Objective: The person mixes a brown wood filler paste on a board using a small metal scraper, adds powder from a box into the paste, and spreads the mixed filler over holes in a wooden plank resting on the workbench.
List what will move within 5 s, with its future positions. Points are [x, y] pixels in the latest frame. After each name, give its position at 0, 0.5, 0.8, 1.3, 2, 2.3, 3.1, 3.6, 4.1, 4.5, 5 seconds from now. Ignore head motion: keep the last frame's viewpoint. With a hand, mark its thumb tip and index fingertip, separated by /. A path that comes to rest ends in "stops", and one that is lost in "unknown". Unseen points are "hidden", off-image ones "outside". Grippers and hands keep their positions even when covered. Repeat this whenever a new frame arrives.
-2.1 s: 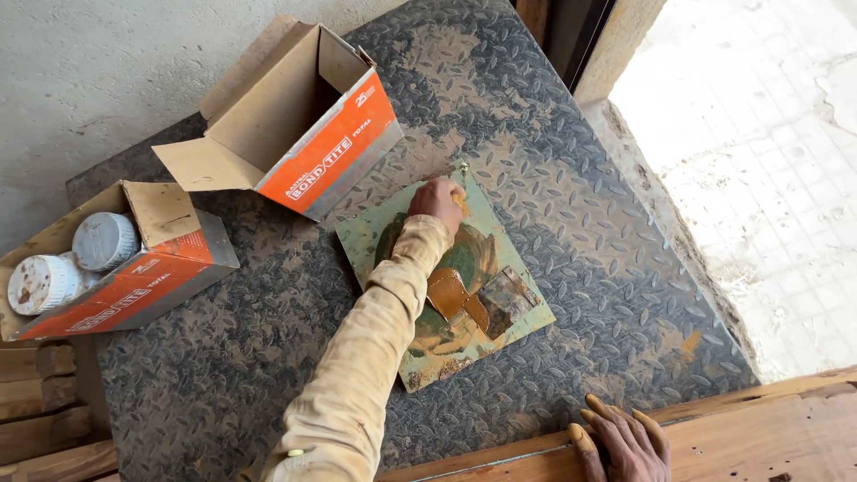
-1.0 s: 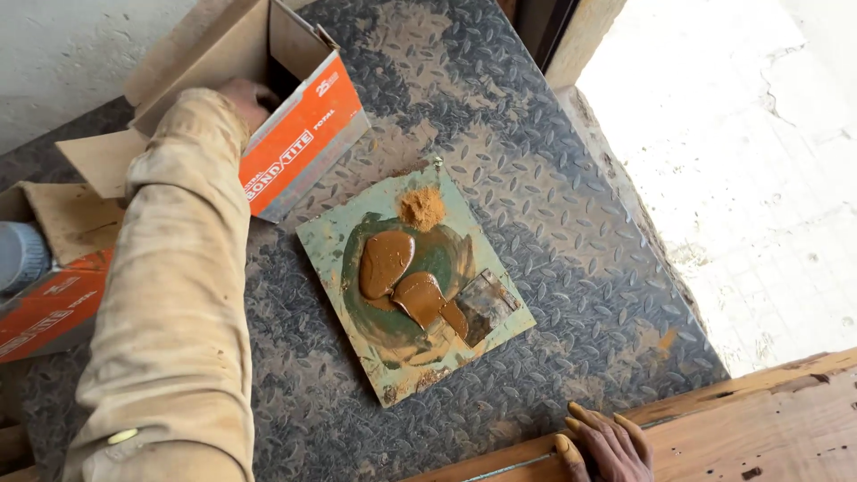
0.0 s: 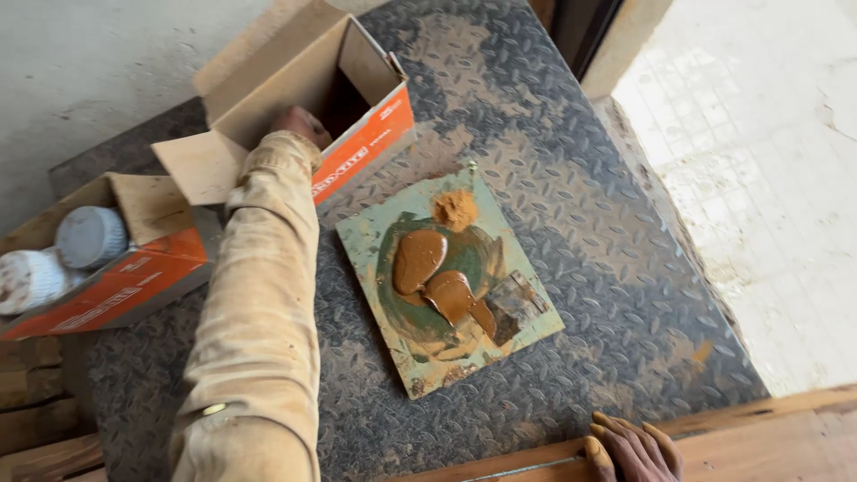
small dark metal scraper with brown stains: [513, 307] [513, 307] [513, 307] [513, 307] [513, 307] [513, 307] [513, 307] [513, 307] [480, 328] [495, 319] [459, 308]
left hand: [320, 145]/[316, 139] [304, 100]/[306, 89] [344, 61]/[351, 51] [451, 187]/[460, 182] [373, 263]/[373, 254] [269, 355]/[253, 324] [259, 439]/[247, 425] outside outside outside outside
right hand: [594, 439]/[600, 427] [596, 440]/[601, 429] [590, 435]/[594, 420] [593, 434]/[596, 420] [626, 441]/[628, 422] outside/[687, 479] outside [586, 448]/[596, 423] [487, 347]/[517, 312] [503, 325]/[520, 312] [472, 309]/[463, 301]

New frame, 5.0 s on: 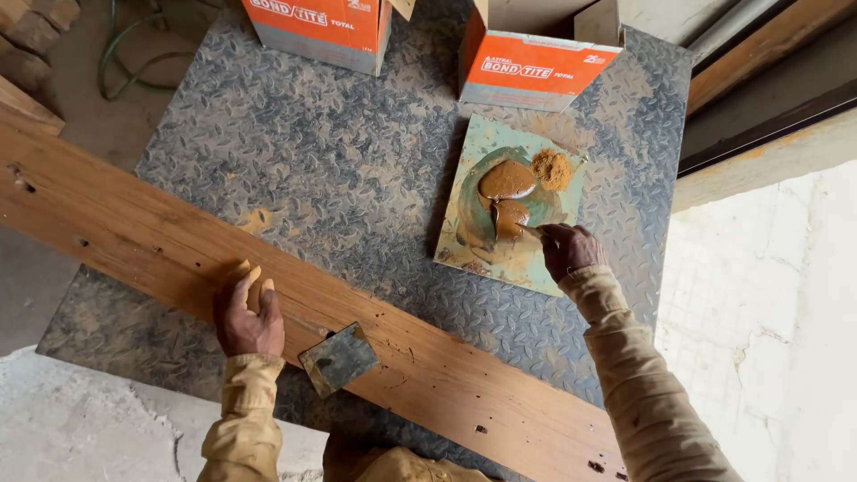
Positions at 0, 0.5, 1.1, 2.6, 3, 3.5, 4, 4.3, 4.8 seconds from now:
small dark metal scraper with brown stains: [533, 232] [537, 218] [507, 210] [520, 255] [584, 193] [566, 191] [582, 205] [554, 239] [525, 247]
left hand: [264, 289]/[252, 273] [279, 284]/[257, 269] [278, 283]/[255, 267] [279, 280]/[258, 266] [277, 279]/[257, 266] [278, 282]/[259, 268] [282, 281]/[263, 265] [283, 279]/[264, 263] [286, 275]/[266, 259]
right hand: [547, 238]/[540, 231] [544, 223]/[534, 220] [521, 219]/[510, 213] [540, 250]/[516, 241] [588, 192]/[590, 190] [574, 190]/[572, 191] [590, 203]/[586, 204] [563, 240]/[560, 232] [536, 251]/[517, 243]

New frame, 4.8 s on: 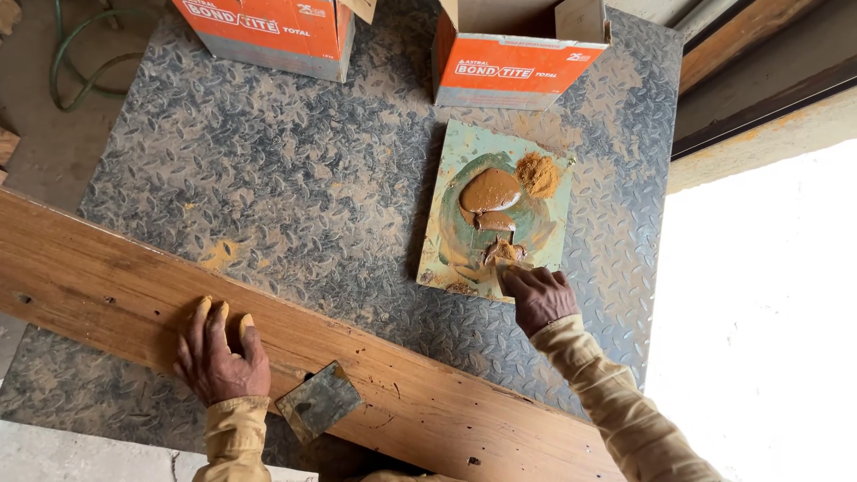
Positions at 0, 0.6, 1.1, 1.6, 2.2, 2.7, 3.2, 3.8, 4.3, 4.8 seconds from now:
small dark metal scraper with brown stains: [512, 276] [503, 257] [498, 265] [506, 250] [511, 258] [499, 269] [498, 266] [501, 251] [509, 269] [501, 259]
right hand: [524, 279]/[504, 270] [523, 259]/[504, 253] [527, 263]/[498, 257] [532, 252]/[507, 254] [524, 260]/[513, 259] [527, 263]/[507, 262] [526, 253]/[497, 253] [521, 249]/[498, 249] [524, 263]/[495, 256] [526, 259]/[502, 255]

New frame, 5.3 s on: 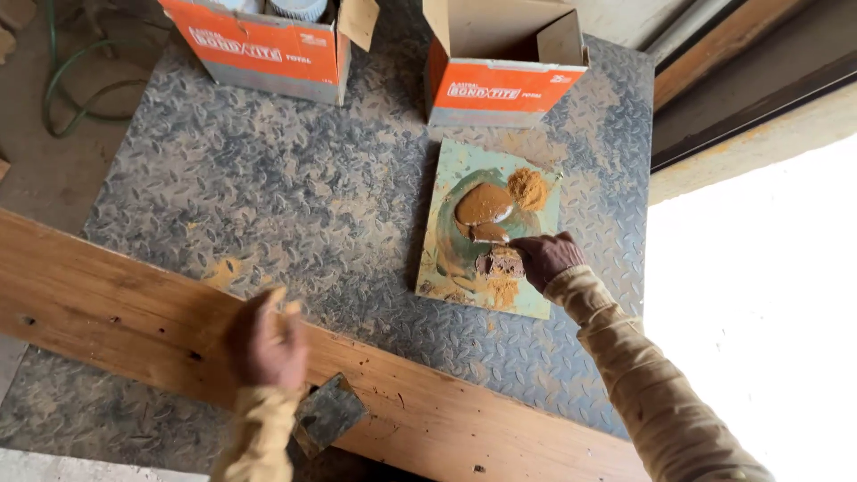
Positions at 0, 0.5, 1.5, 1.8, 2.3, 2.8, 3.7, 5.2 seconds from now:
small dark metal scraper with brown stains: [509, 245] [518, 253] [512, 269] [525, 284] [535, 263] [512, 258] [527, 268] [508, 270]
left hand: [296, 306]/[286, 290] [446, 305]/[431, 258] [450, 300]/[433, 255] [449, 302]/[434, 257] [445, 297]/[432, 255] [446, 297]/[432, 256] [446, 295]/[431, 253] [443, 295]/[427, 251]
right hand: [524, 248]/[512, 247] [530, 254]/[519, 251] [531, 274]/[516, 271] [544, 283]/[516, 274] [543, 270]/[534, 257] [519, 264]/[509, 253] [534, 283]/[528, 274] [524, 275]/[497, 263]

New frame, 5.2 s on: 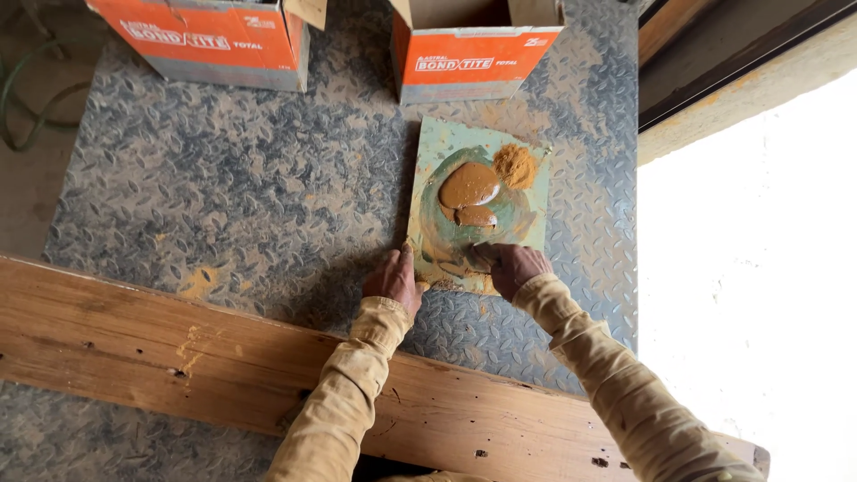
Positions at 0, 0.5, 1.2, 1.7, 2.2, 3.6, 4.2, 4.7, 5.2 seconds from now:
small dark metal scraper with brown stains: [487, 256] [501, 261] [494, 272] [517, 237] [514, 253] [475, 262] [468, 269] [472, 258] [488, 245]
right hand: [504, 259]/[476, 250] [511, 275]/[500, 258] [504, 273]/[490, 262] [536, 247]/[524, 234] [513, 260]/[514, 255] [500, 257]/[476, 258] [481, 262]/[464, 263] [499, 257]/[481, 252] [516, 251]/[501, 245]

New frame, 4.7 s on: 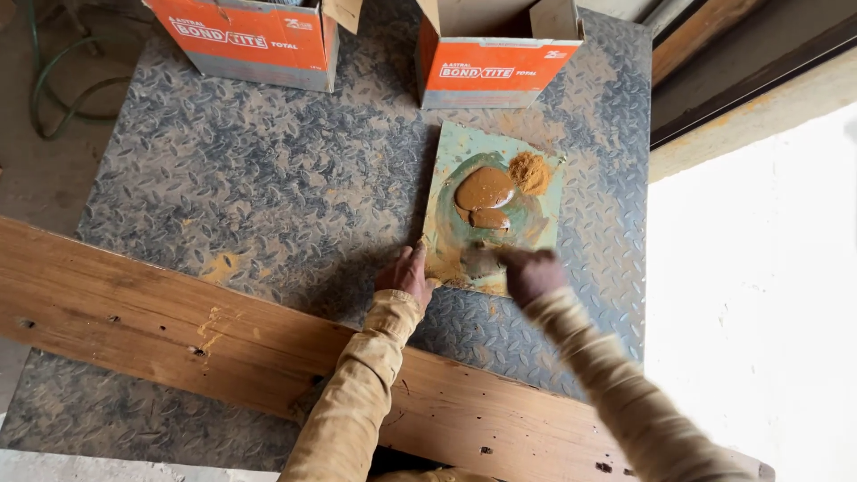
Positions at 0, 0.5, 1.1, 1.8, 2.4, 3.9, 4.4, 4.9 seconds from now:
small dark metal scraper with brown stains: [485, 260] [501, 248] [498, 268] [485, 245] [478, 269] outside outside outside
left hand: [433, 282]/[418, 243] [430, 283]/[415, 242] [431, 279]/[415, 239] [432, 280]/[420, 238] [430, 279]/[416, 236] [489, 399]/[481, 382] [497, 408]/[491, 368] [507, 404]/[492, 368]
right hand: [512, 260]/[493, 254] [529, 255]/[513, 248] [519, 269]/[493, 262] [494, 243]/[487, 247] [490, 265]/[476, 270] outside outside outside

